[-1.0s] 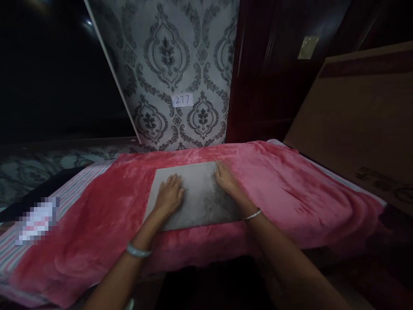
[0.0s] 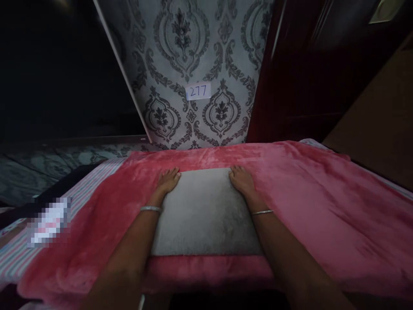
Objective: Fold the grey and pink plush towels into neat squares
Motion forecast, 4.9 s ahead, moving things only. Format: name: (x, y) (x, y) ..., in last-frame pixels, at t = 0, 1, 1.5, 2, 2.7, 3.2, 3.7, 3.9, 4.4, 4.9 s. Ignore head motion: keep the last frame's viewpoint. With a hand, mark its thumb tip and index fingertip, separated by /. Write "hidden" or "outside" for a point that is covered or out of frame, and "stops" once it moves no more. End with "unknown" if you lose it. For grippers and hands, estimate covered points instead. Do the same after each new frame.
left hand: (180, 174)/(179, 169) (248, 225)/(241, 203) (176, 226)/(171, 209) (207, 228)/(205, 208) (243, 205)/(244, 192) (250, 181)/(246, 169) (239, 164)/(239, 160) (239, 163)/(239, 160) (215, 196)/(214, 180) (201, 182)/(198, 174)
right hand: (231, 172)/(231, 168) (250, 193)/(243, 179) (250, 194)/(241, 179) (237, 228)/(236, 207) (247, 224)/(245, 203) (242, 226)/(240, 203) (243, 227)/(239, 204) (243, 227)/(240, 204) (244, 227)/(240, 206) (225, 178)/(225, 168)

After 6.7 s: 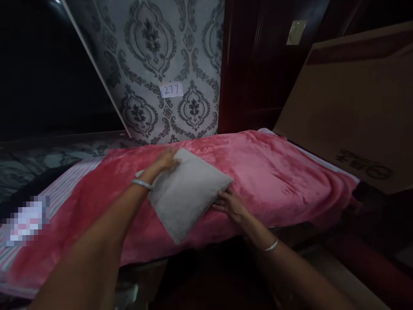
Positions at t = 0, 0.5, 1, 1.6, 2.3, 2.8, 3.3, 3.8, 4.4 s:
grey plush towel: (185, 189) (183, 187) (184, 187) (184, 187) (185, 187) (193, 172) (186, 177) (186, 183) (189, 181)
left hand: (182, 159)/(179, 148) (193, 175)/(193, 164) (193, 175)/(193, 165) (183, 192)/(184, 183) (193, 161)/(203, 158) (182, 141)/(187, 138) (156, 162)/(152, 160) (163, 187)/(161, 181) (208, 202)/(210, 201)
right hand: (214, 192)/(218, 186) (220, 189)/(221, 185) (215, 187)/(220, 182) (212, 186)/(218, 181) (211, 189)/(215, 181) (217, 164)/(218, 151) (194, 202)/(185, 199) (228, 187)/(222, 185) (227, 193)/(221, 190)

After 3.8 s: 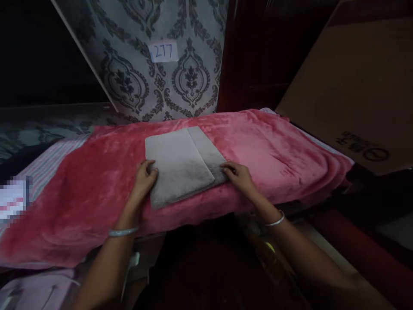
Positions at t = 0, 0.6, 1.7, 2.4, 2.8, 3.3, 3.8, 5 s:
grey plush towel: (182, 164) (185, 162) (185, 163) (185, 163) (184, 164) (185, 164) (185, 164) (186, 153)
left hand: (157, 168)/(155, 162) (205, 183)/(207, 182) (171, 201)/(172, 193) (170, 200)/(174, 198) (168, 201)/(173, 195) (168, 201)/(172, 197) (187, 200)/(193, 191) (203, 148)/(205, 146)
right hand: (225, 168)/(219, 166) (225, 174)/(218, 171) (214, 186)/(205, 177) (214, 184)/(207, 182) (215, 183)/(209, 184) (216, 184)/(210, 184) (216, 186)/(207, 179) (224, 177)/(222, 173)

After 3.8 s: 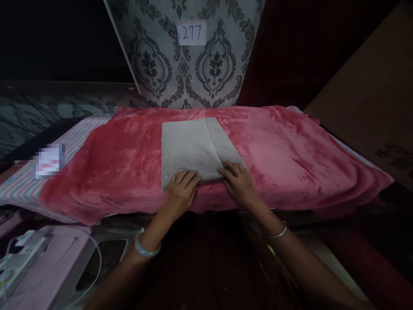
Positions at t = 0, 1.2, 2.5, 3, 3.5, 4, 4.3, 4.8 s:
grey plush towel: (197, 152) (200, 139) (199, 159) (198, 145) (196, 154) stops
left hand: (194, 186)/(201, 178) (218, 137)/(221, 135) (172, 135)/(166, 140) (164, 129)/(161, 131) (161, 138)/(159, 138) (160, 138)/(157, 140) (161, 140)/(159, 140) (165, 138)/(162, 141)
right hand: (225, 178)/(217, 170) (235, 169)/(233, 166) (228, 145)/(227, 146) (231, 136)/(231, 135) (233, 147)/(233, 149) (235, 153)/(237, 154) (236, 159)/(236, 158) (232, 148)/(233, 154)

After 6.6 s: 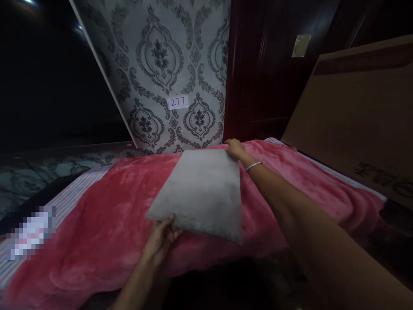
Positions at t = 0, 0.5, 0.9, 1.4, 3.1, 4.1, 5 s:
grey plush towel: (204, 189) (205, 197) (207, 195) (212, 197) (202, 193) stops
left hand: (173, 216)/(168, 204) (171, 218)/(170, 212) (183, 219)/(175, 205) (169, 206)/(183, 201) (175, 207)/(171, 196) unknown
right hand: (225, 151)/(223, 146) (231, 174)/(230, 174) (228, 171)/(228, 164) (236, 176)/(235, 175) (232, 195)/(232, 194) (242, 205)/(242, 205) (233, 218)/(226, 210)

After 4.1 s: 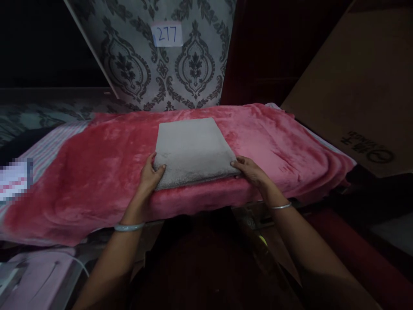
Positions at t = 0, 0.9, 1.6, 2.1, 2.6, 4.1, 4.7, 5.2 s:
right hand: (229, 162)/(229, 163) (220, 173)/(214, 167) (197, 178)/(189, 169) (200, 180)/(188, 168) (205, 173)/(197, 163) (172, 187)/(164, 177) (173, 190)/(163, 181) (169, 179)/(158, 175)

